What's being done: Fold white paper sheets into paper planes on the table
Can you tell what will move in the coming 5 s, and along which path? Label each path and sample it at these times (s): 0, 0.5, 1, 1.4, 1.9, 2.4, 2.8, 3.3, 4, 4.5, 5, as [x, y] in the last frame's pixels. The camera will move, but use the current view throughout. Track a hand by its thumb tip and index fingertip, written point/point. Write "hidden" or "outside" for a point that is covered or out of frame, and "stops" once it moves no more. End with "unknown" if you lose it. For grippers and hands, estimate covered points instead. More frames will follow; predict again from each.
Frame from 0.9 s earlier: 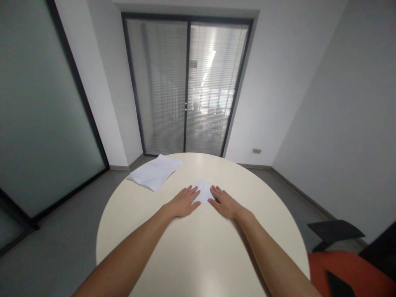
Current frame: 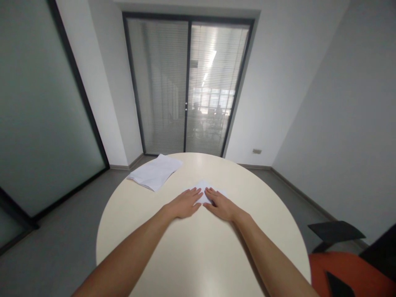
folded white paper sheet: [203, 193] [204, 193] [204, 194] [203, 193] [203, 191] [200, 189] [194, 186] [203, 189] [206, 183] stops
left hand: [201, 204]/[204, 194] [201, 205]/[202, 194] [201, 205]/[202, 194] [199, 201]/[201, 197] [199, 199]/[202, 197] [191, 194]/[195, 195] [197, 196]/[201, 196] [199, 190]/[204, 191] [202, 188]/[205, 188] [190, 181]/[195, 182] [187, 178]/[187, 177]
right hand: [205, 205]/[203, 191] [208, 204]/[207, 190] [208, 204]/[207, 190] [209, 205]/[207, 191] [213, 201]/[206, 193] [214, 200]/[204, 195] [210, 199]/[201, 195] [210, 194]/[207, 190] [216, 188]/[209, 186] [217, 188]/[214, 186] [218, 186]/[218, 180]

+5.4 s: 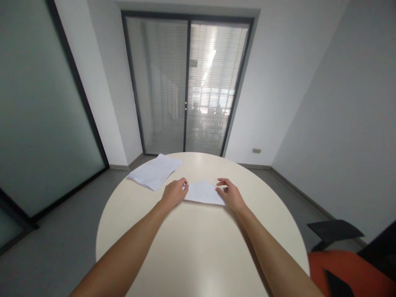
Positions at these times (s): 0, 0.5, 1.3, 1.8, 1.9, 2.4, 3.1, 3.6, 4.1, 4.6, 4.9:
left hand: [187, 185]/[187, 186] [191, 195]/[200, 194] [201, 201]/[203, 202] [192, 197]/[201, 196] [192, 196]/[199, 195] [193, 195]/[191, 191] [184, 194]/[182, 192] [183, 192]/[186, 191] [185, 191]/[186, 192] [184, 192]/[186, 194] [188, 193]/[192, 194]
right hand: [218, 188]/[218, 181] [219, 193]/[213, 188] [215, 195]/[214, 187] [214, 193]/[210, 190] [214, 193]/[211, 190] [214, 194]/[213, 192] [214, 195]/[212, 192] [212, 195]/[212, 192] [212, 197]/[210, 192] [212, 196]/[213, 190] [213, 194]/[215, 190]

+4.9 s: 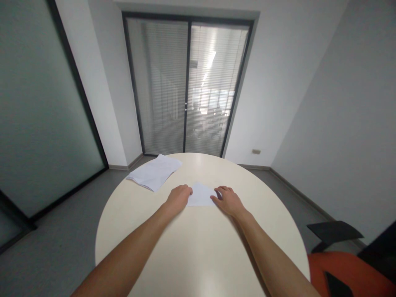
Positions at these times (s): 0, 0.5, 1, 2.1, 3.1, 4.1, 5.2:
folded white paper sheet: [200, 196] [198, 194] [202, 195] [201, 203] [202, 208] [206, 196] [206, 195]
left hand: [188, 194]/[191, 196] [200, 201]/[197, 195] [202, 202]/[199, 192] [196, 207]/[198, 194] [199, 205]/[199, 193] [202, 210]/[206, 202] [192, 205]/[200, 201]
right hand: [213, 196]/[215, 192] [203, 201]/[198, 192] [214, 196]/[211, 193] [213, 204]/[204, 200] [209, 202]/[205, 195] [212, 195]/[211, 193] [212, 197]/[217, 189]

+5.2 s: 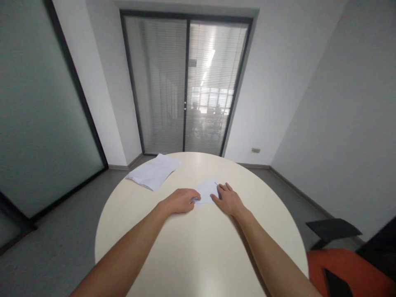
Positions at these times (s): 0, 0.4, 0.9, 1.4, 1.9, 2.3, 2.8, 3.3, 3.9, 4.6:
left hand: [192, 203]/[201, 199] [198, 204]/[201, 200] [198, 204]/[201, 199] [198, 198]/[199, 198] [194, 196]/[194, 196] [196, 199]/[199, 201] [190, 191]/[188, 195] [193, 195]/[186, 188] [195, 197]/[186, 191] [186, 191]/[184, 193]
right hand: [212, 195]/[217, 188] [211, 196]/[215, 186] [203, 203]/[209, 186] [203, 202]/[209, 186] [207, 198]/[208, 188] [208, 198]/[213, 185] [211, 197]/[211, 187] [216, 193]/[215, 191] [218, 197]/[215, 196] [216, 197]/[213, 198]

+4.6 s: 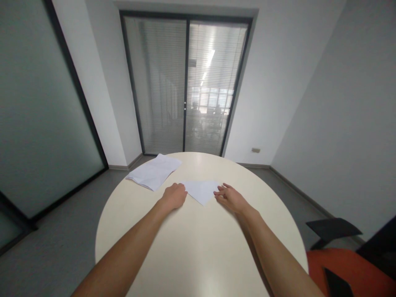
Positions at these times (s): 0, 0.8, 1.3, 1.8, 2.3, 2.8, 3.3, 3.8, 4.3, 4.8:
folded white paper sheet: [202, 191] [201, 196] [200, 198] [201, 197] [201, 198] [201, 201] [201, 202] [201, 201] [198, 201] [202, 201]
left hand: [186, 191]/[184, 193] [184, 191]/[185, 191] [184, 192]/[188, 184] [183, 193]/[190, 183] [183, 192]/[189, 186] [182, 192]/[187, 192] [182, 195]/[186, 196] [187, 195]/[189, 195] [192, 199]/[199, 193] [207, 208]/[206, 194]
right hand: [217, 197]/[213, 198] [218, 194]/[215, 190] [218, 196]/[215, 195] [217, 197]/[215, 186] [219, 196]/[217, 191] [218, 195]/[212, 192] [224, 200]/[213, 198] [217, 197]/[213, 198] [202, 203]/[196, 195] [206, 200]/[204, 189]

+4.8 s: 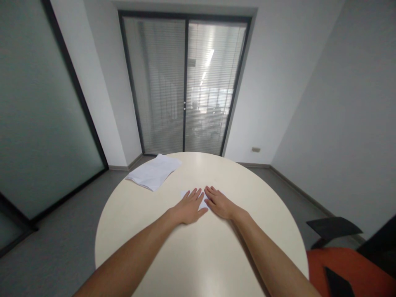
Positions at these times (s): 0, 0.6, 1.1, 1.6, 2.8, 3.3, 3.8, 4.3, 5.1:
folded white paper sheet: [202, 201] [203, 201] [203, 199] [201, 198] [201, 199] [203, 204] [206, 197] [205, 193] [204, 191]
left hand: [207, 209]/[206, 194] [207, 209]/[204, 193] [205, 207]/[200, 192] [194, 200]/[196, 190] [202, 207]/[201, 192] [201, 212]/[205, 196] [204, 216]/[207, 203] [197, 203]/[199, 199] [192, 198]/[199, 195]
right hand: [206, 200]/[204, 189] [206, 202]/[202, 190] [206, 199]/[211, 187] [205, 203]/[205, 190] [205, 212]/[202, 195] [208, 201]/[204, 193] [212, 195]/[212, 188] [215, 194]/[215, 191] [211, 196]/[210, 192]

